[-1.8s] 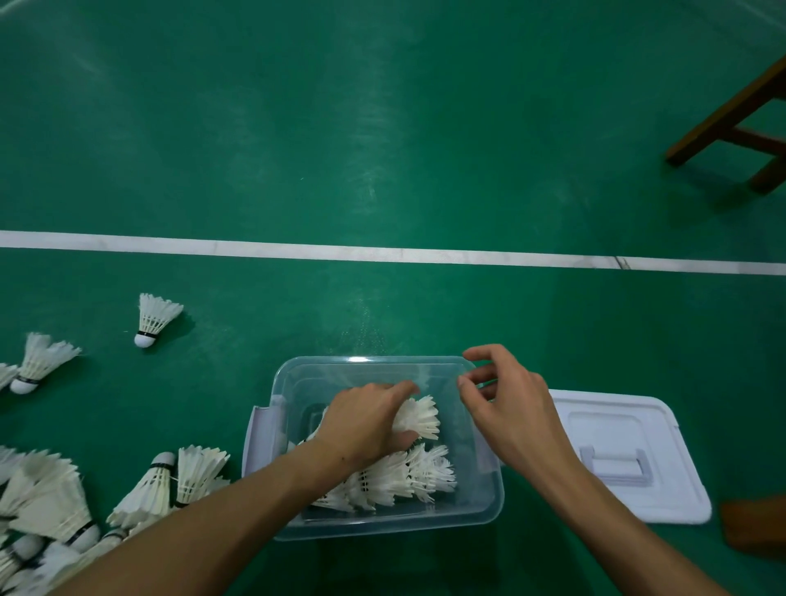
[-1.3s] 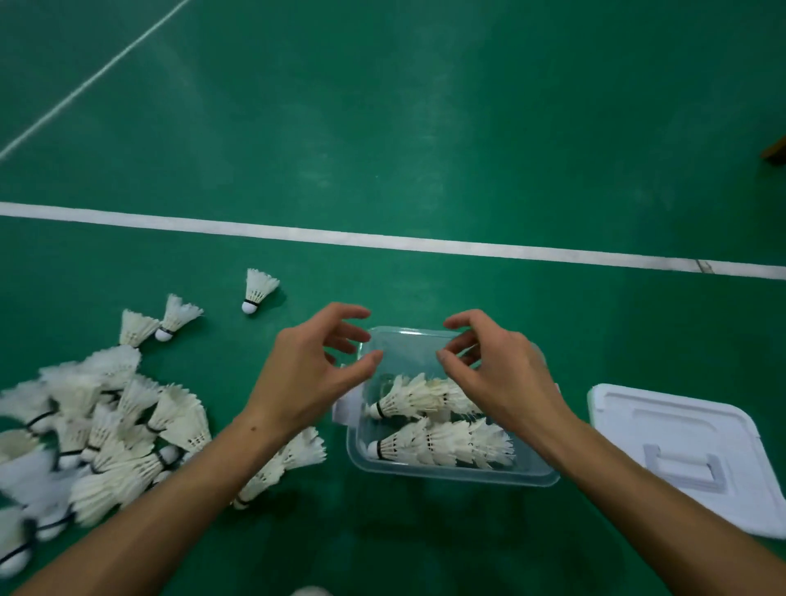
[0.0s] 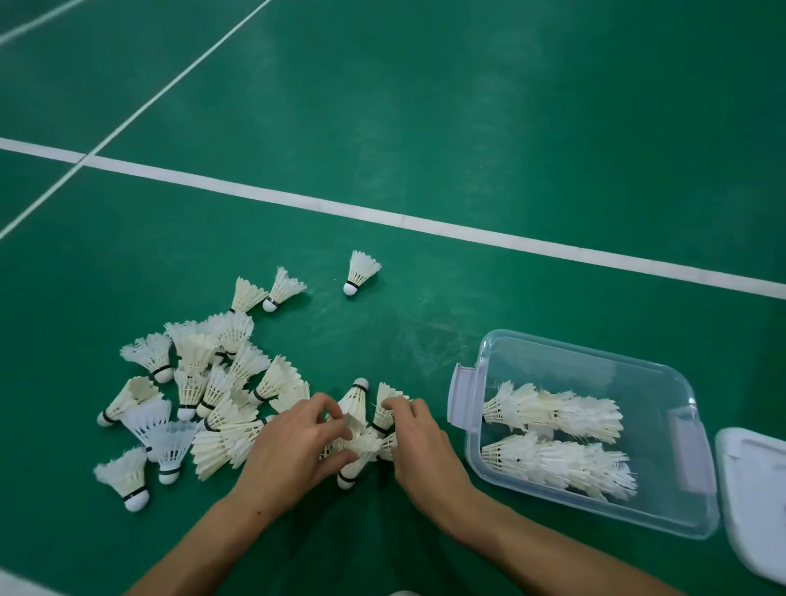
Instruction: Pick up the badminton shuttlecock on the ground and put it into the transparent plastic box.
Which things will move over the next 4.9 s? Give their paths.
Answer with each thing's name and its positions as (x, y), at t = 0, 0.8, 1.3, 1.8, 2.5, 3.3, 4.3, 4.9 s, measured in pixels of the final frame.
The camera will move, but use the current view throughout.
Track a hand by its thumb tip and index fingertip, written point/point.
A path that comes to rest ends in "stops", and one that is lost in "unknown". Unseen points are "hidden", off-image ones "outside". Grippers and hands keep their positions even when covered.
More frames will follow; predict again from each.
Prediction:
white feather shuttlecock: (388, 447) (422, 415) (525, 410) (495, 429) (541, 430) (541, 430) (541, 430) hidden
white feather shuttlecock: (354, 460) (357, 444) (473, 415) (471, 407) (556, 378) (524, 409) (557, 427) hidden
white feather shuttlecock: (351, 437) (383, 392) (492, 368) (485, 365) (532, 330) (518, 318) (559, 397) (551, 413)
left hand: (356, 465)/(343, 448) (377, 418)/(364, 415) (475, 384)/(464, 379) (473, 382)/(459, 377) (558, 340)/(525, 337) (514, 308)/(497, 319) (582, 394)/(581, 387) (525, 439)/(522, 385)
right hand: (413, 454)/(386, 416) (434, 418)/(431, 363) (543, 416)/(553, 369) (494, 427)/(504, 367) (549, 405)/(556, 349) (531, 417)/(535, 385) (572, 401)/(584, 354) (564, 425)/(576, 389)

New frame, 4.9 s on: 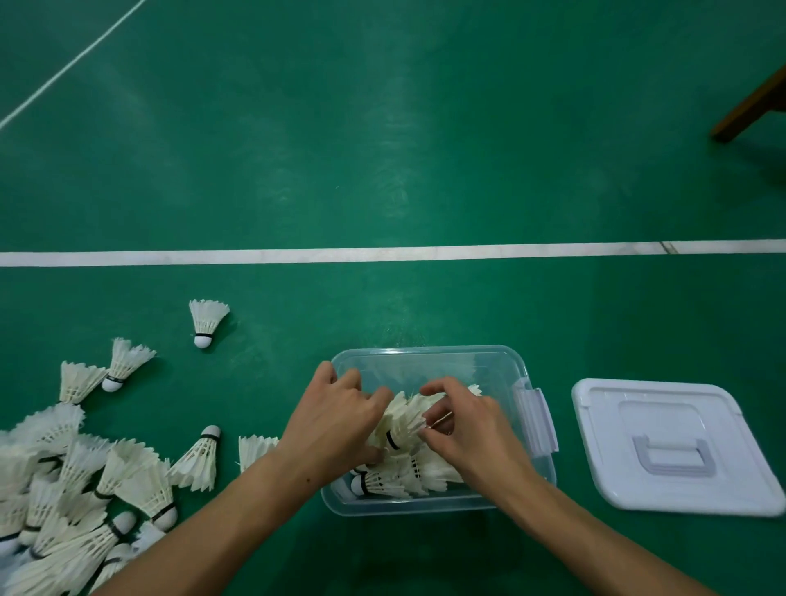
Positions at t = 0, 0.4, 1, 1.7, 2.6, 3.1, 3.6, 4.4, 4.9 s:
white feather shuttlecock: (257, 453) (257, 453) (257, 453) (257, 453) (231, 456) (384, 366) (423, 416) (418, 426) (418, 426)
white feather shuttlecock: (198, 460) (198, 460) (198, 460) (198, 460) (201, 454) (283, 388) (367, 396) (408, 386) (446, 374)
white feather shuttlecock: (150, 492) (150, 492) (150, 492) (150, 492) (158, 505) (231, 439) (318, 439) (338, 438) (362, 409)
left hand: (387, 455)/(377, 401) (387, 443)/(375, 399) (403, 425)/(391, 362) (120, 477)/(99, 443) (187, 450)/(187, 446) (261, 385)/(255, 379) (350, 391)/(343, 388) (398, 364)/(379, 371) (427, 354)/(398, 353)
right hand: (417, 430)/(421, 392) (418, 443)/(416, 402) (421, 429)/(427, 376) (222, 435)/(222, 396) (241, 443)/(222, 405) (395, 372)/(393, 317) (426, 423)/(430, 391) (425, 423)/(431, 373) (461, 398)/(462, 355)

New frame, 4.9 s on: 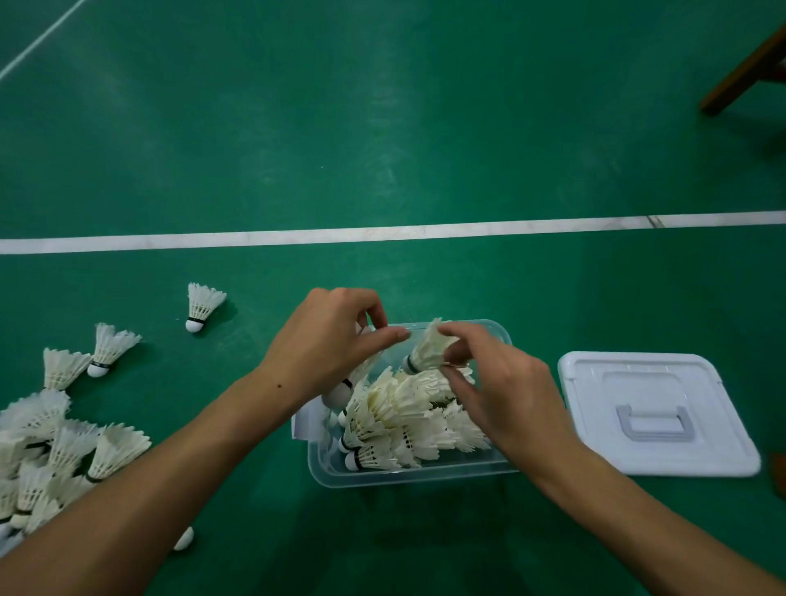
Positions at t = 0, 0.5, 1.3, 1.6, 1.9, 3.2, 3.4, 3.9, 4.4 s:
white feather shuttlecock: (430, 348) (431, 385) hidden hidden hidden hidden hidden hidden hidden
white feather shuttlecock: (346, 383) (341, 438) (355, 420) (380, 416) (461, 362) (439, 381) stops
left hand: (410, 328)/(381, 329) (411, 410)/(406, 364) (423, 404)/(426, 326) (429, 393)/(424, 325) (431, 378)/(420, 347) (446, 407)/(422, 353) (406, 367)/(378, 329) (121, 443)/(100, 428) (22, 560)/outside
right hand: (445, 370)/(444, 328) (446, 399)/(447, 361) (417, 418)/(415, 366) (416, 411)/(415, 385) (481, 381)/(486, 366) (461, 381)/(470, 348) (445, 363)/(447, 342) (186, 401)/(197, 376) (102, 509)/(96, 482)

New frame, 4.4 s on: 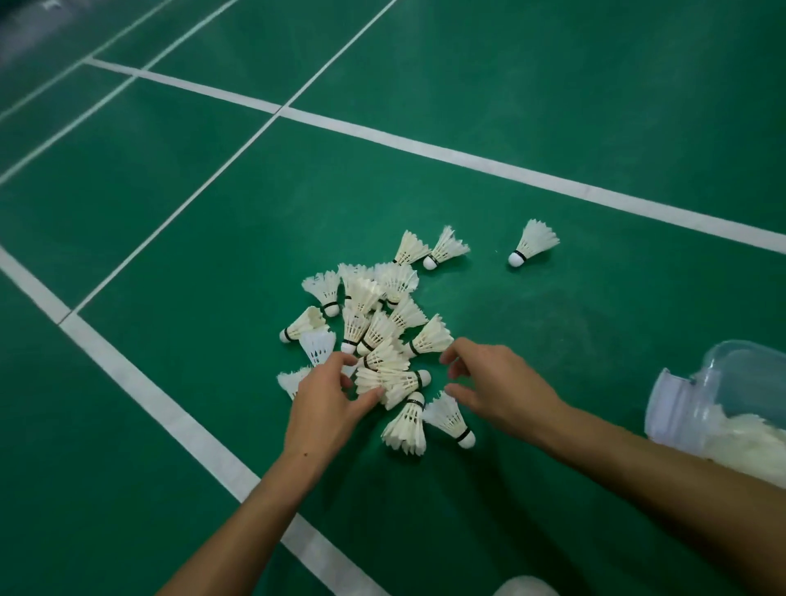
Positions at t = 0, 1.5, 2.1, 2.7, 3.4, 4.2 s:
white feather shuttlecock: (450, 419) outside outside outside outside hidden
white feather shuttlecock: (407, 425) outside outside (770, 387) outside (776, 403)
white feather shuttlecock: (393, 385) (778, 384) (711, 316) (736, 355) outside (740, 350)
left hand: (386, 386)/(358, 360) outside outside outside outside outside/(770, 312)
right hand: (446, 385)/(444, 361) outside outside (752, 411)/(768, 406) outside (765, 419)/(755, 421)

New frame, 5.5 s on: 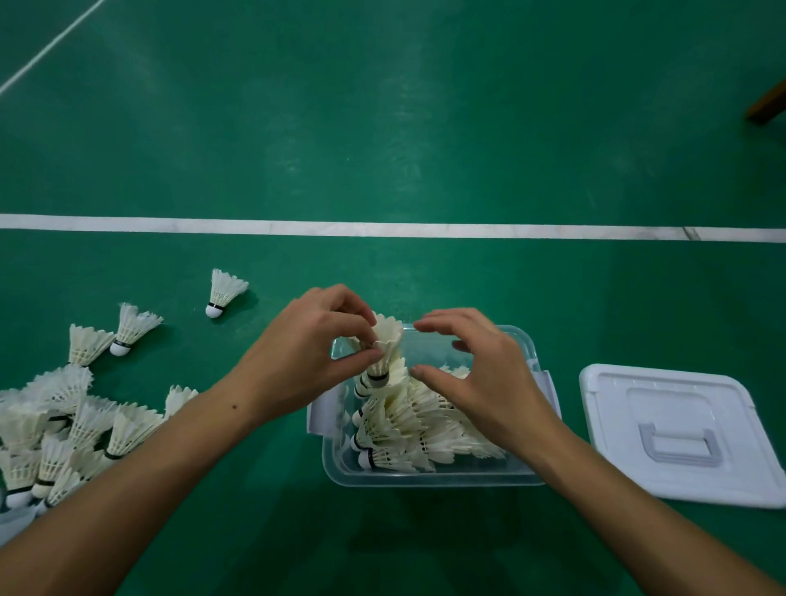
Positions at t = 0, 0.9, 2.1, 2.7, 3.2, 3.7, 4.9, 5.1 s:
white feather shuttlecock: (382, 345) (414, 360) (395, 364) (395, 364) (395, 364) (395, 364) (395, 364) hidden
white feather shuttlecock: (179, 401) (179, 401) (179, 401) (179, 401) (169, 413) (177, 415) (424, 361) (414, 365)
white feather shuttlecock: (130, 429) (130, 429) (130, 429) (130, 429) (130, 429) (138, 416) (351, 338) (359, 343)
white feather shuttlecock: (74, 477) (74, 477) (74, 477) (74, 477) (74, 477) (103, 479) (301, 412) (312, 416)
left hand: (383, 353)/(375, 353) (394, 388)/(386, 340) (376, 356)/(350, 325) (146, 410)/(118, 397) (99, 482)/(105, 413) (138, 430)/(139, 409) (347, 369)/(338, 368) (357, 375)/(345, 374)
right hand: (413, 368)/(417, 330) (417, 375)/(425, 376) (403, 341)/(414, 327) (181, 386)/(201, 373) (180, 419)/(179, 384) (190, 405)/(184, 376) (440, 370)/(445, 339) (427, 372)/(433, 341)

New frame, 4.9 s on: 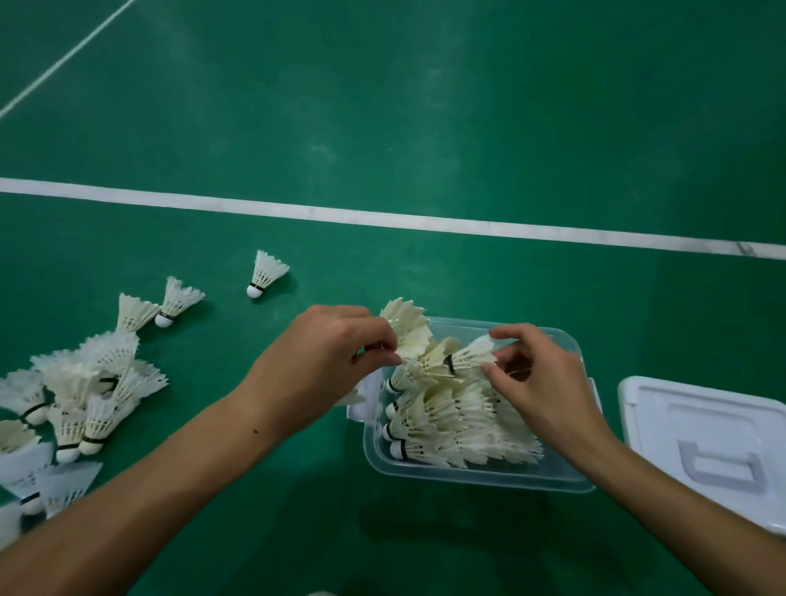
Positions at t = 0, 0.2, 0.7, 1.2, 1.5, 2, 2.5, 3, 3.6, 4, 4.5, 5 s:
white feather shuttlecock: (469, 356) (457, 360) (472, 362) (472, 362) (472, 362) (472, 362) (472, 362) (472, 362) (481, 361) (477, 363) (478, 362) (449, 382)
white feather shuttlecock: (405, 327) (412, 333) (452, 332) (488, 322) (529, 349) (481, 361) (497, 357) (499, 359) (500, 362) (495, 364) (497, 362) hidden
white feather shuttlecock: (350, 396) (360, 401) (385, 395) (385, 391) (384, 389) (393, 404) (440, 380) (522, 341) (524, 363) (516, 364) (520, 363) hidden
left hand: (400, 358)/(390, 356) (408, 364)/(396, 362) (446, 361)/(436, 358) (479, 344)/(484, 303) (443, 352)/(444, 312) (454, 367)/(451, 331) (508, 329)/(496, 295) (482, 301)/(480, 295) (476, 374)/(472, 344) (480, 372)/(469, 338) (484, 371)/(475, 332) (393, 312)/(373, 298)
right hand: (485, 367)/(492, 336) (470, 368)/(478, 338) (498, 369)/(514, 321) (507, 352)/(516, 324) (547, 369)/(560, 348) (492, 371)/(503, 357) (481, 399)/(488, 359) (543, 371)/(549, 361) (532, 379)/(541, 361) (522, 374)/(532, 358) (528, 362)/(544, 339) (413, 327)/(430, 303)

